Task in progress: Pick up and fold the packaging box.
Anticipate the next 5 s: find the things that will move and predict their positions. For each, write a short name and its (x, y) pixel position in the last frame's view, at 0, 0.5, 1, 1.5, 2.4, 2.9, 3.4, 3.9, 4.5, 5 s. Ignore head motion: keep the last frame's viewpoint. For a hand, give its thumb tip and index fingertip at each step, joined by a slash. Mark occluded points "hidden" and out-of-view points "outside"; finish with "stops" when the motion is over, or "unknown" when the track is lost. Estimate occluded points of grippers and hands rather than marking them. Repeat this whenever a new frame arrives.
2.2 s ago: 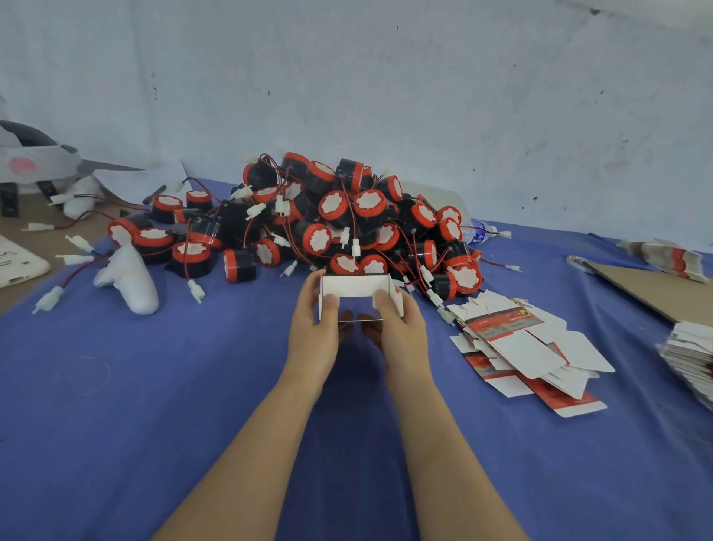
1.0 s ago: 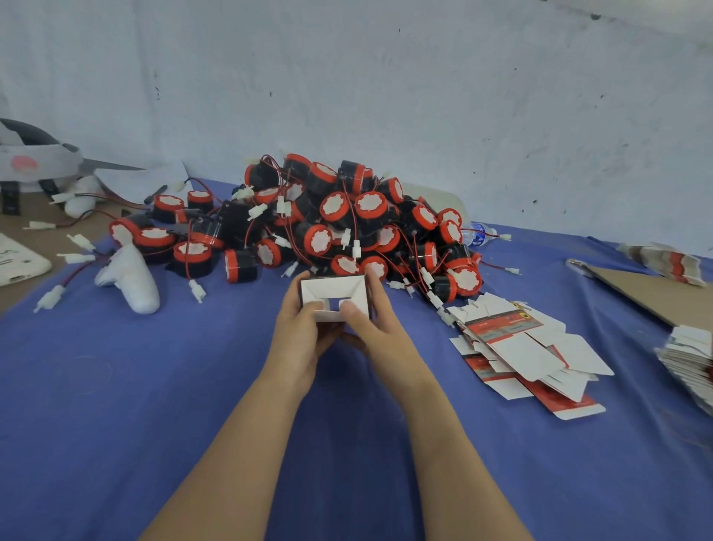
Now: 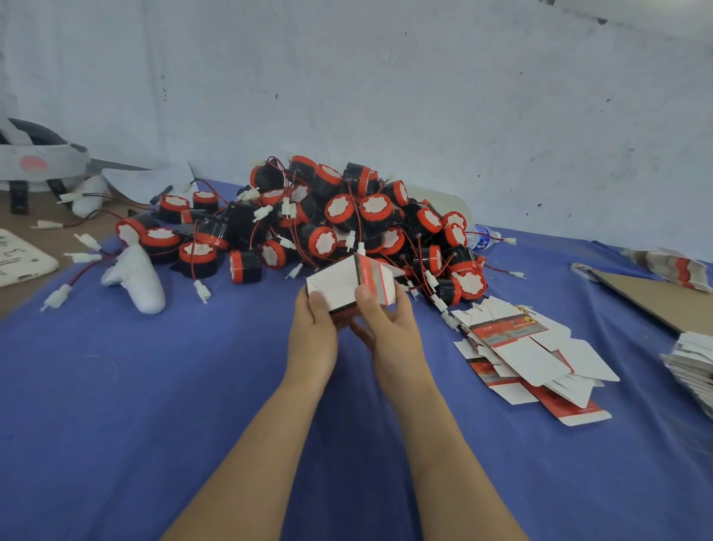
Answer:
red and white packaging box: (351, 287) (357, 297) (347, 316) (348, 310) (334, 315) (351, 312) (344, 296) (98, 201) (148, 227) (296, 292)
round black and red wired sensor: (212, 233) (212, 233) (212, 233) (212, 233) (212, 233) (212, 233) (212, 233) (212, 233) (302, 286) (398, 352)
left hand: (315, 291)/(317, 275) (338, 285)/(335, 290) (317, 306)/(323, 289) (331, 269)/(331, 272) (297, 262)/(346, 268) (332, 293)/(318, 309) (315, 278)/(303, 265) (57, 218)/(53, 198) (128, 253)/(112, 234) (271, 299)/(257, 275)
right hand: (353, 292)/(375, 274) (331, 334)/(322, 321) (380, 291)/(376, 288) (363, 293)/(340, 319) (354, 308)/(344, 338) (386, 302)/(374, 309) (387, 297)/(358, 330) (187, 251)/(179, 251) (366, 250)/(352, 242) (436, 305)/(437, 289)

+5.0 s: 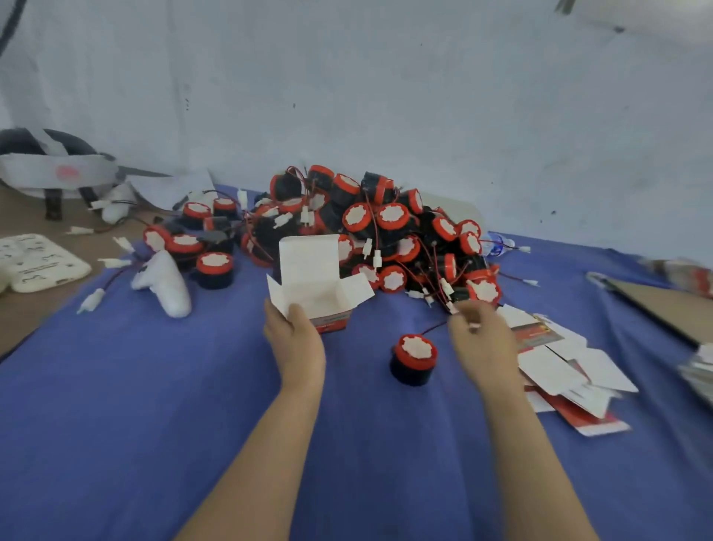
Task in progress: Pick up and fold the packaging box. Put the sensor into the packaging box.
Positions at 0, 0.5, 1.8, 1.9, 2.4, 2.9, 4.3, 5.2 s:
red and white packaging box: (316, 299) (354, 313) (359, 331) (359, 329) (360, 330) (364, 333) stops
round black and red wired sensor: (413, 359) (423, 281) (347, 330) stops
left hand: (293, 306)/(278, 282) (323, 308)/(316, 294) (357, 324)/(336, 316) stops
right hand: (453, 314)/(454, 299) (402, 292)/(437, 259) (406, 328)/(392, 330) (380, 343)/(358, 342) (379, 311)/(390, 287) (440, 290)/(421, 289) (442, 292)/(421, 308) (418, 302)/(410, 320)

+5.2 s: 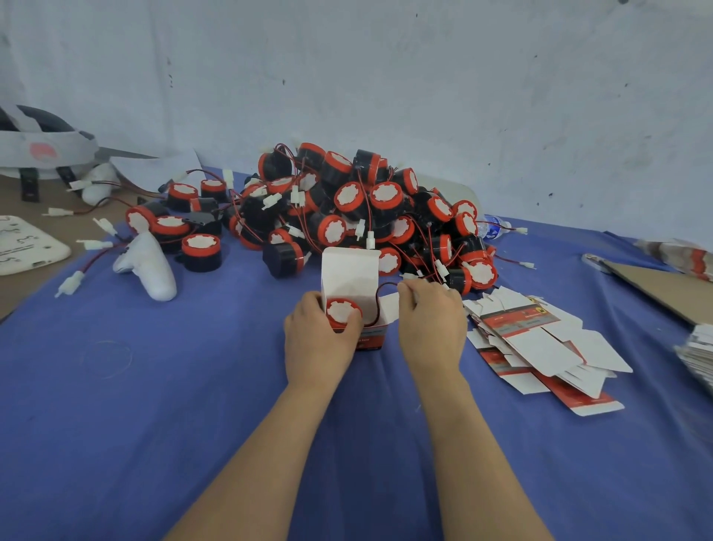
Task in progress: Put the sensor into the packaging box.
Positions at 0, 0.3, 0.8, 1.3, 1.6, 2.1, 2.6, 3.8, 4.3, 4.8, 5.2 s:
red and white packaging box: (358, 317) (357, 316) (358, 317) (360, 311) (352, 302) (351, 300) (327, 296) (365, 302) stops
round black and red wired sensor: (342, 312) (342, 312) (342, 312) (351, 308) (345, 305) (336, 301) (326, 297) (361, 308) (365, 313) (367, 313) (356, 305)
left hand: (353, 307)/(328, 297) (354, 307)/(329, 298) (355, 306)/(331, 298) (351, 306)/(346, 270) (360, 318)/(365, 308) (339, 320)/(356, 306) (371, 312)/(361, 266) (381, 326)/(379, 294) (388, 327)/(392, 307) (390, 328)/(390, 312) (378, 325)/(396, 304)
right hand: (412, 282)/(403, 301) (386, 291)/(395, 321) (399, 296)/(387, 290) (405, 307)/(382, 299) (409, 309)/(386, 302) (416, 285)/(430, 267) (400, 274)/(407, 268) (390, 304)/(391, 297) (400, 297)/(404, 284) (392, 295)/(389, 290) (393, 298)/(390, 293)

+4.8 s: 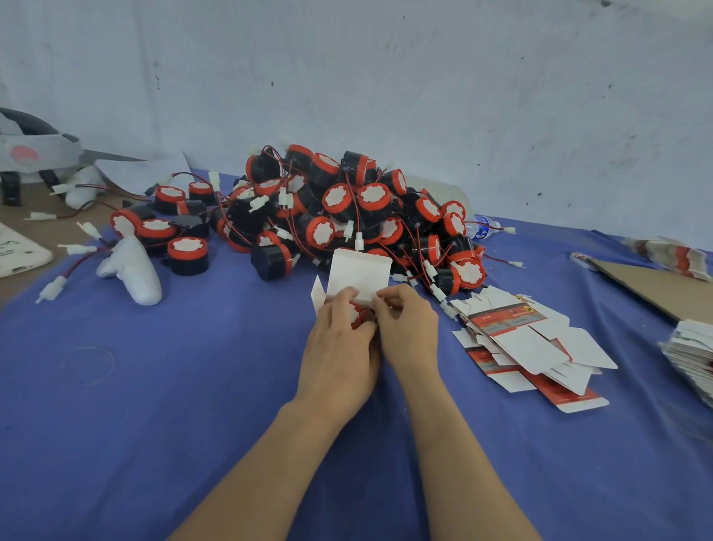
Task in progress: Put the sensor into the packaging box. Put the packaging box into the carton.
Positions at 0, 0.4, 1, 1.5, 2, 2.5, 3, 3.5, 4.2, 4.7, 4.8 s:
red and white packaging box: (356, 303) (357, 304) (361, 305) (362, 314) (355, 321) (361, 325) (355, 324) (609, 265) hidden hidden hidden
left hand: (377, 329)/(377, 313) (365, 326)/(383, 304) (372, 330)/(386, 311) (338, 295)/(340, 280) (331, 311)/(316, 271) (340, 317)/(356, 295) (340, 306)/(338, 287) (564, 249)/(564, 206) outside (494, 320)/(493, 319) (490, 319)/(480, 329)
right hand: (380, 296)/(377, 291) (380, 299)/(378, 294) (381, 306)/(404, 295) (374, 304)/(393, 286) (372, 310)/(373, 289) (362, 323)/(359, 295) (376, 309)/(371, 293) (642, 270)/(631, 250) outside (527, 338)/(540, 333) (522, 349)/(531, 339)

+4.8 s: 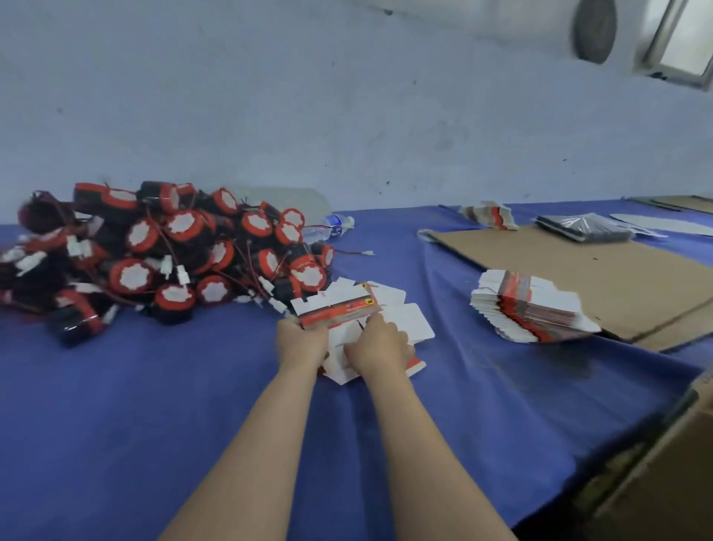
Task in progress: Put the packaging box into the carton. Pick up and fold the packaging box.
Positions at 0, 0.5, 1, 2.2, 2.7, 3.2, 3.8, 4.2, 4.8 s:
red and white packaging box: (341, 316) (330, 273) (127, 308) (175, 345) (164, 343) (197, 339) (177, 337) (197, 335) (185, 344)
left hand: (321, 320)/(315, 332) (293, 285)/(301, 276) (100, 281)/(52, 290) (126, 332)/(143, 314) (126, 343)/(124, 312) (172, 332)/(166, 296) (146, 338)/(126, 311) (153, 345)/(151, 306) (167, 352)/(132, 318)
right hand: (356, 338)/(367, 325) (356, 268)/(370, 265) (156, 313)/(157, 344) (172, 316)/(165, 333) (162, 329)/(173, 311) (188, 346)/(202, 317) (169, 338)/(181, 302) (196, 343)/(193, 316) (183, 354)/(194, 310)

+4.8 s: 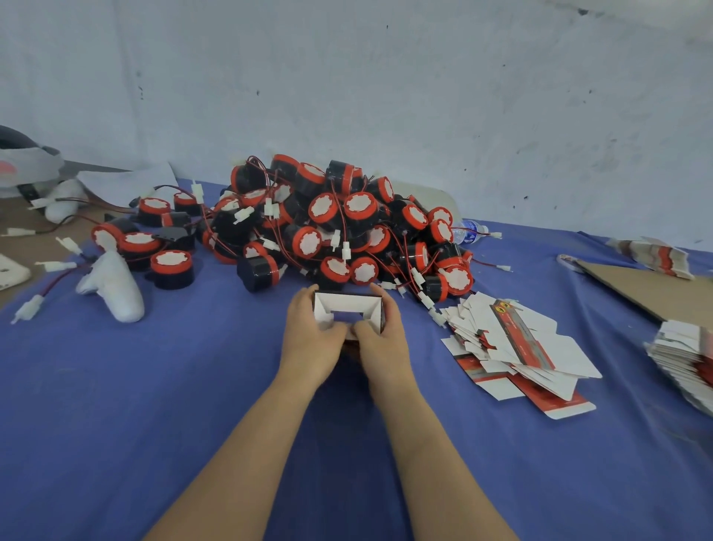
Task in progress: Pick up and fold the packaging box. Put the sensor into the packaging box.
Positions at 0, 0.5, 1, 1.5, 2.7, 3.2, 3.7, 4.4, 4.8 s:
red and white packaging box: (349, 313) (342, 285) (368, 293) (345, 302) (278, 298) (332, 314) (329, 319) (341, 310) (356, 329)
round black and red wired sensor: (333, 272) (333, 272) (333, 272) (333, 272) (315, 277) (440, 218) (357, 290) (333, 320) (342, 333)
left hand: (340, 317)/(314, 279) (313, 287)/(304, 247) (351, 288)/(356, 282) (331, 282)/(331, 300) (243, 299)/(239, 287) (308, 292)/(309, 304) (315, 291)/(318, 312) (339, 314)/(323, 304) (349, 324)/(336, 302)
right hand: (352, 323)/(365, 284) (356, 291)/(395, 289) (363, 291)/(397, 268) (309, 347)/(296, 302) (313, 291)/(328, 272) (402, 204)/(456, 191) (334, 290)/(369, 261) (356, 321)/(341, 309) (424, 274)/(411, 296)

